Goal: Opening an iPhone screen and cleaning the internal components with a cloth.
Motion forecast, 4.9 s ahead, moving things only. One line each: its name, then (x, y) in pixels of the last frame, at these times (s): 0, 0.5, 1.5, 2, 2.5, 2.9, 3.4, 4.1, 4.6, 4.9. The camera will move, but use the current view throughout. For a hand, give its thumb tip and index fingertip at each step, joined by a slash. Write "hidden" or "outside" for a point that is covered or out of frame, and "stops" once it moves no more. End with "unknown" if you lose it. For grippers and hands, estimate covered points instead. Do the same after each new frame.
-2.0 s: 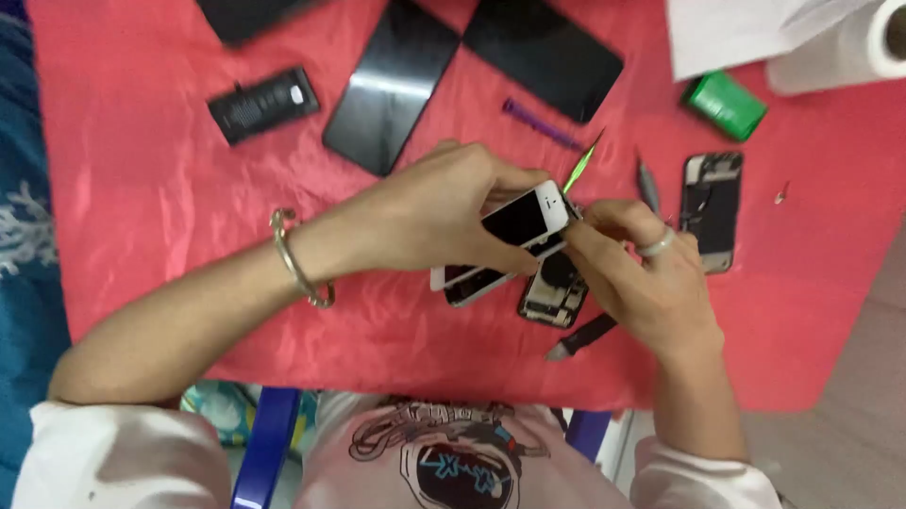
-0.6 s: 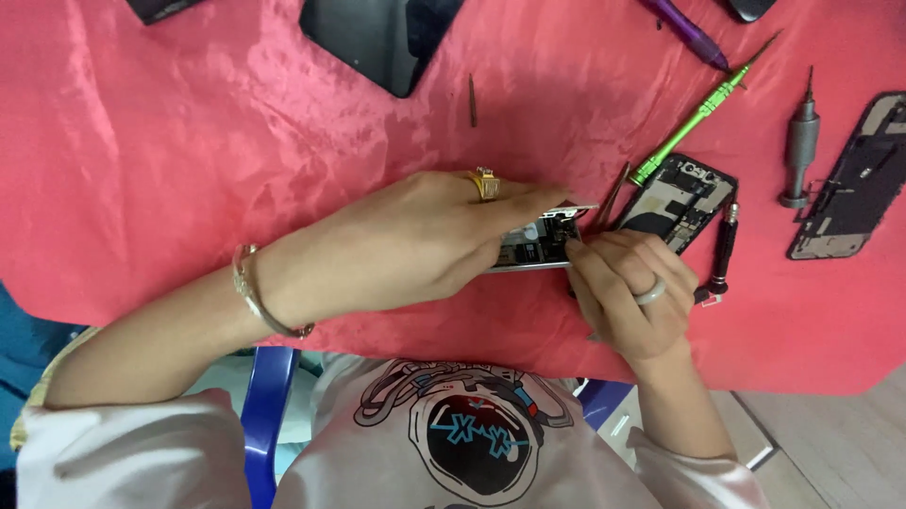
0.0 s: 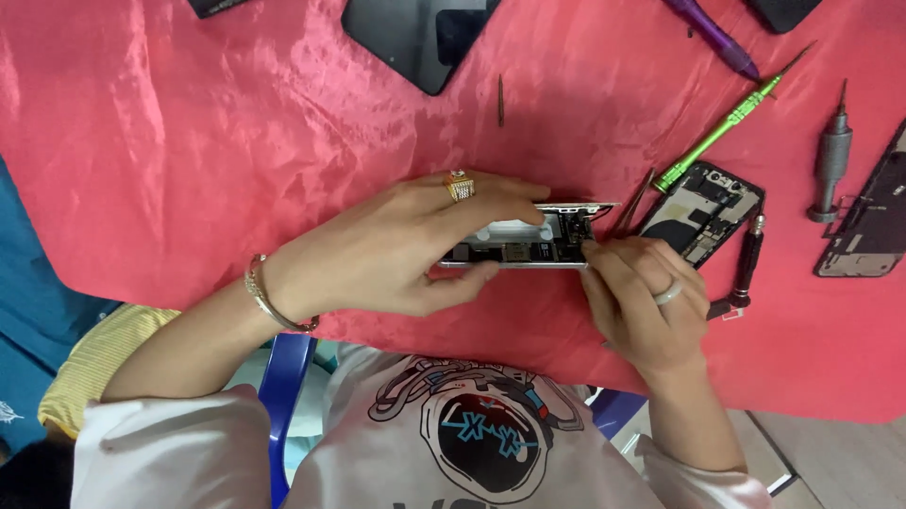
white iPhone: (521, 236) (522, 232) (528, 224) (532, 226) (533, 226) (533, 227) (534, 218) stops
left hand: (496, 260)/(537, 221) (512, 265)/(530, 217) (523, 255)/(531, 201) (524, 265)/(534, 211) (520, 266)/(526, 222) (523, 273)/(525, 223) (518, 228)/(524, 220) (512, 220)/(522, 213) (516, 227)/(519, 209) (517, 233)/(516, 212)
right hand: (589, 258)/(592, 254) (585, 255)/(594, 248) (587, 246)/(601, 238) (590, 246)/(598, 239) (587, 244)/(598, 235) (593, 243)/(600, 234) (592, 240)/(603, 232) (586, 236)/(596, 228) (589, 225)/(587, 226) (590, 228)/(576, 221)

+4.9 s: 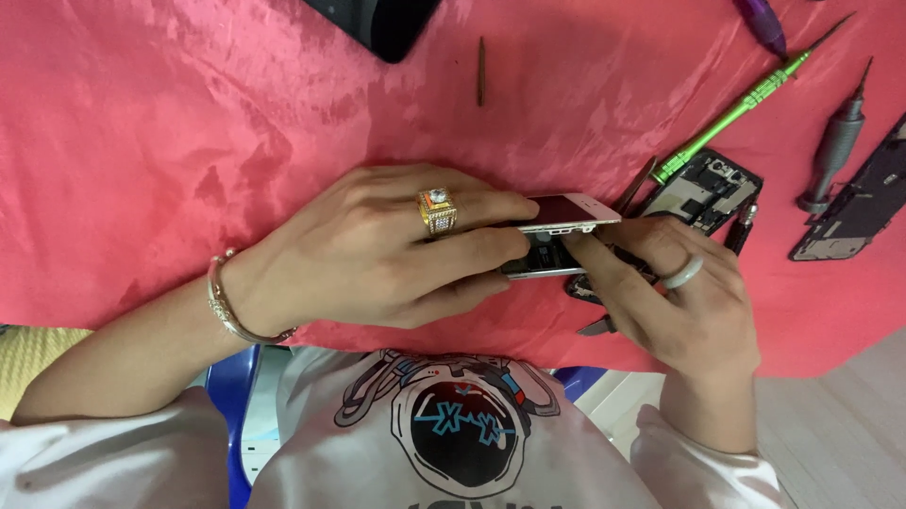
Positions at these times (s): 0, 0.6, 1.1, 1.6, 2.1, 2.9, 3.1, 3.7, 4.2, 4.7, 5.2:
white iPhone: (528, 235) (525, 245) (521, 249) (523, 249) (516, 249) (511, 251) (512, 250) (514, 253) (519, 252) (525, 256) (527, 239)
left hand: (518, 272)/(515, 245) (504, 279)/(519, 242) (505, 283)/(516, 249) (506, 291)/(513, 254) (501, 287)/(499, 261) (497, 283)/(484, 271) (499, 286)/(494, 268) (499, 281)/(493, 269) (532, 285)/(506, 269) (554, 289)/(516, 272) (581, 276)/(544, 268)
right hand: (594, 244)/(579, 237) (603, 246)/(569, 234) (590, 269)/(605, 248) (600, 256)/(606, 240) (580, 273)/(587, 251) (618, 271)/(612, 255) (600, 268)/(595, 253) (597, 269)/(596, 248) (601, 267)/(596, 252) (610, 273)/(612, 259) (614, 258)/(618, 253)

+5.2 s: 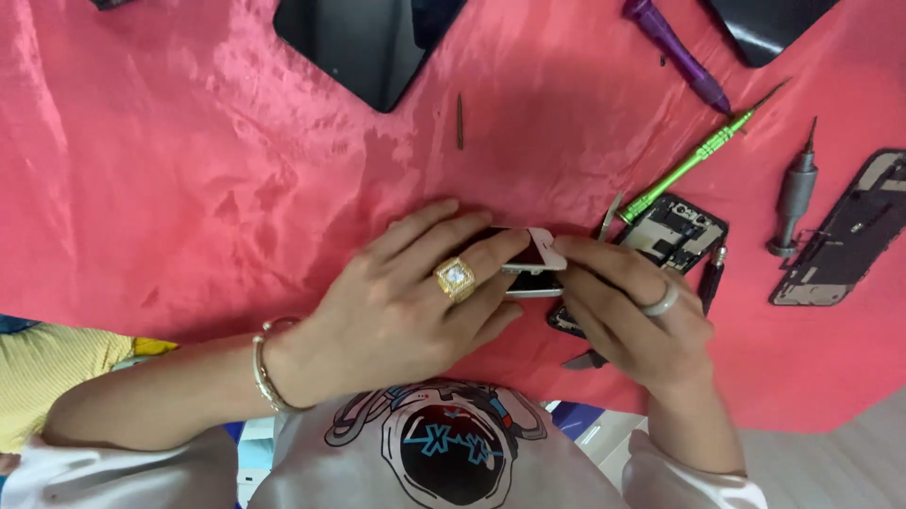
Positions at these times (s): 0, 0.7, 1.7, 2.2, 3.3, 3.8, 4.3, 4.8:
white iPhone: (484, 259) (475, 239) (472, 230) (472, 225) (469, 229) stops
left hand: (525, 291)/(497, 285) (529, 251)/(504, 264) (525, 242)/(511, 245) (528, 240)/(521, 248) (508, 236)/(511, 253) (517, 233)/(519, 245) stops
right hand: (561, 279)/(567, 276) (564, 262)/(563, 260) (560, 246)/(554, 246) (561, 244)/(561, 244) (561, 240)/(558, 241) (553, 239)/(559, 238) (554, 237)/(549, 234) (552, 234)/(549, 241)

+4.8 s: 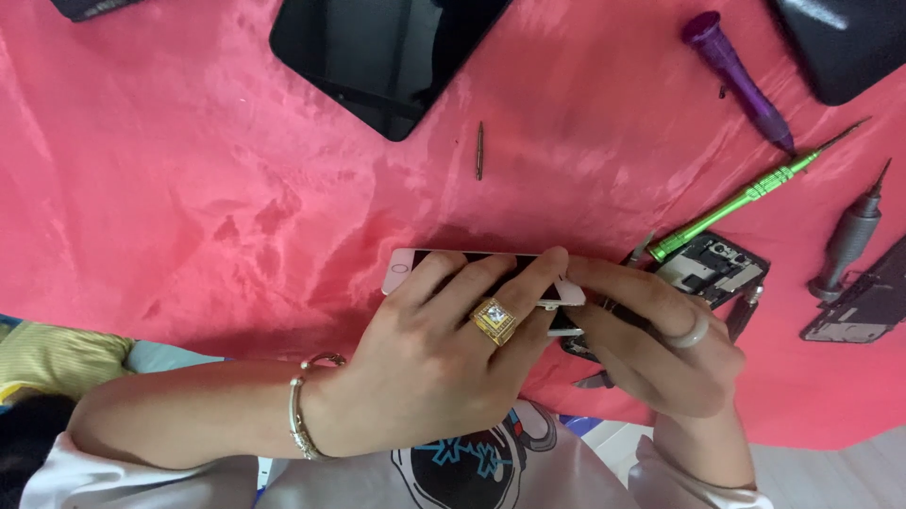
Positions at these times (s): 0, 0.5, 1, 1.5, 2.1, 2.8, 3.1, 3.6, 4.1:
white iPhone: (486, 287) (485, 285) (481, 284) (471, 291) (457, 301) (461, 300) stops
left hand: (541, 311)/(539, 314) (535, 312)/(528, 321) (526, 305)/(523, 315) (514, 314)/(510, 326) (476, 322)/(495, 323) (488, 317)/(490, 332) (490, 315)/(496, 332) (480, 325)/(498, 332) (493, 317)/(501, 335)
right hand: (583, 300)/(579, 306) (583, 302)/(576, 308) (582, 301)/(578, 304) (569, 313)/(578, 305) (554, 334)/(551, 320) (556, 330)/(560, 321) (557, 326)/(561, 326) stops

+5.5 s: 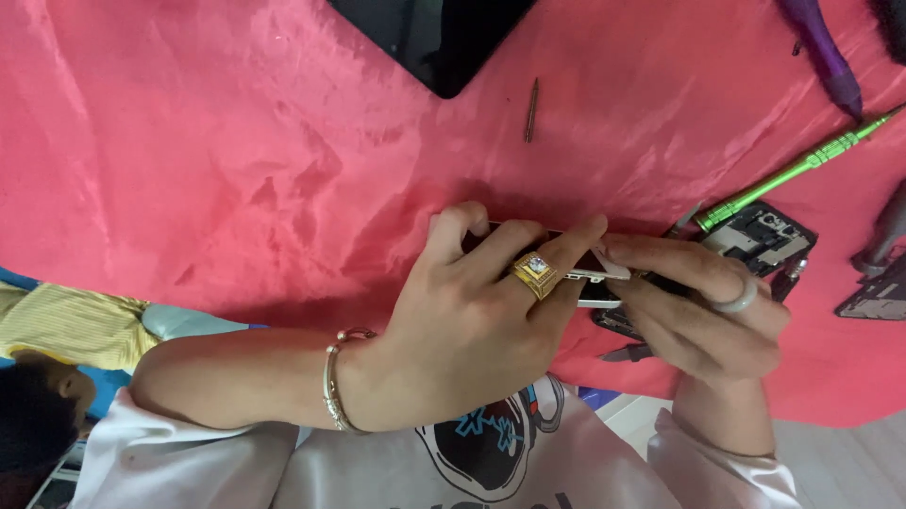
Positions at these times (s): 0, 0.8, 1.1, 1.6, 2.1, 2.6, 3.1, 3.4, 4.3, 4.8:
left hand: (557, 261)/(548, 292) (565, 262)/(558, 293) (566, 259)/(558, 287) (565, 257)/(559, 287) (570, 256)/(556, 291) (571, 257)/(557, 286) (570, 263)/(554, 291) (567, 256)/(550, 292) (577, 262)/(555, 300) (576, 266)/(557, 297)
right hand: (610, 277)/(613, 275) (616, 271)/(616, 278) (619, 268)/(614, 275) (614, 267)/(621, 274) (621, 269)/(625, 270) (618, 262)/(629, 270) (616, 267)/(627, 274) (619, 256)/(620, 275) (626, 273)/(638, 284) (625, 284)/(639, 274)

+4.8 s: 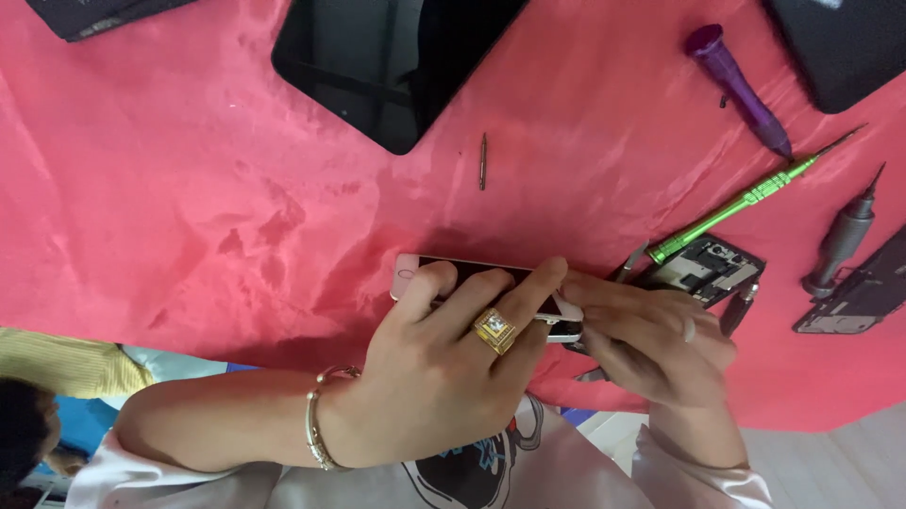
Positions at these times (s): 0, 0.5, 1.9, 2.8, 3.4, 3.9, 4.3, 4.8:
white iPhone: (486, 294) (485, 294) (492, 311) (489, 303) (484, 300) (482, 300) stops
left hand: (522, 320)/(510, 345) (517, 317)/(506, 346) (548, 372)/(579, 336) (541, 356)/(531, 355) (534, 323)/(540, 316) (527, 337)/(526, 334) (513, 324)/(507, 334) (515, 330)/(515, 336)

